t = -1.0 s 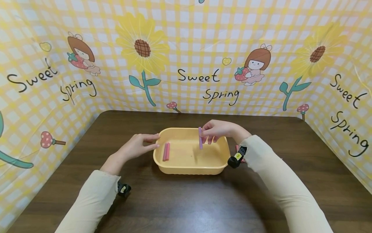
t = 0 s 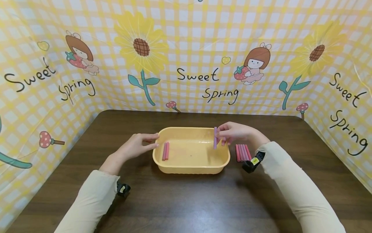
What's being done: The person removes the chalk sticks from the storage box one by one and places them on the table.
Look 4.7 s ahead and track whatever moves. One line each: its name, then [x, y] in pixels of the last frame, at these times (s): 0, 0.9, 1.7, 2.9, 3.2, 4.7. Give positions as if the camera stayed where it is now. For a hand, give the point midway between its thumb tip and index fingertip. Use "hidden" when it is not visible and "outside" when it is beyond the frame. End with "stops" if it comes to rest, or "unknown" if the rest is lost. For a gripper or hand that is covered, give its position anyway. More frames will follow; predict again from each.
light purple chalk stick: [215, 138] [235, 140] [249, 143] [253, 151] stops
right hand: [209, 137] [229, 139] [242, 141] [245, 149] [245, 150] [208, 129]

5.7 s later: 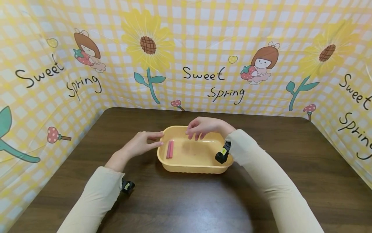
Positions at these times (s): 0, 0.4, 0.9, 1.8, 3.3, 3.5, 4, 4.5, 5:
bright pink chalk stick: [171, 150] [171, 150] [171, 150] [171, 150] [172, 150] [172, 149] [175, 149] [181, 141] [192, 135]
right hand: [181, 134] [173, 138] [169, 146] [167, 148] [168, 148] [168, 149] [169, 146] [176, 140] [187, 134]

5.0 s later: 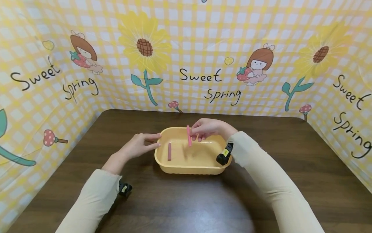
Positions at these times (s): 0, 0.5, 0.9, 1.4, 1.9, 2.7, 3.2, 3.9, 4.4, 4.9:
bright pink chalk stick: [189, 136] [202, 136] [211, 136] [225, 136] [244, 139] [258, 148] [257, 152] stops
right hand: [184, 135] [196, 135] [205, 135] [219, 135] [237, 138] [251, 147] [250, 151] [250, 148] [231, 138] [210, 135]

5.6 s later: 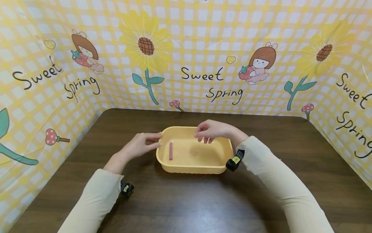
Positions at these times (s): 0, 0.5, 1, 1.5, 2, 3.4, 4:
dusty pink chalk stick: [171, 151] [171, 151] [171, 151] [171, 151] [171, 151] [176, 145] [187, 141]
right hand: [189, 137] [178, 139] [170, 141] [168, 147] [165, 150] [170, 143] [180, 138]

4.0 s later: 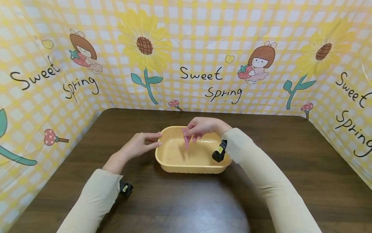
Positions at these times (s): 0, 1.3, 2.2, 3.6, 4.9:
dusty pink chalk stick: [186, 140] [217, 137] [237, 139] [263, 145] [260, 152]
right hand: [179, 138] [210, 135] [228, 137] [254, 141] [250, 148]

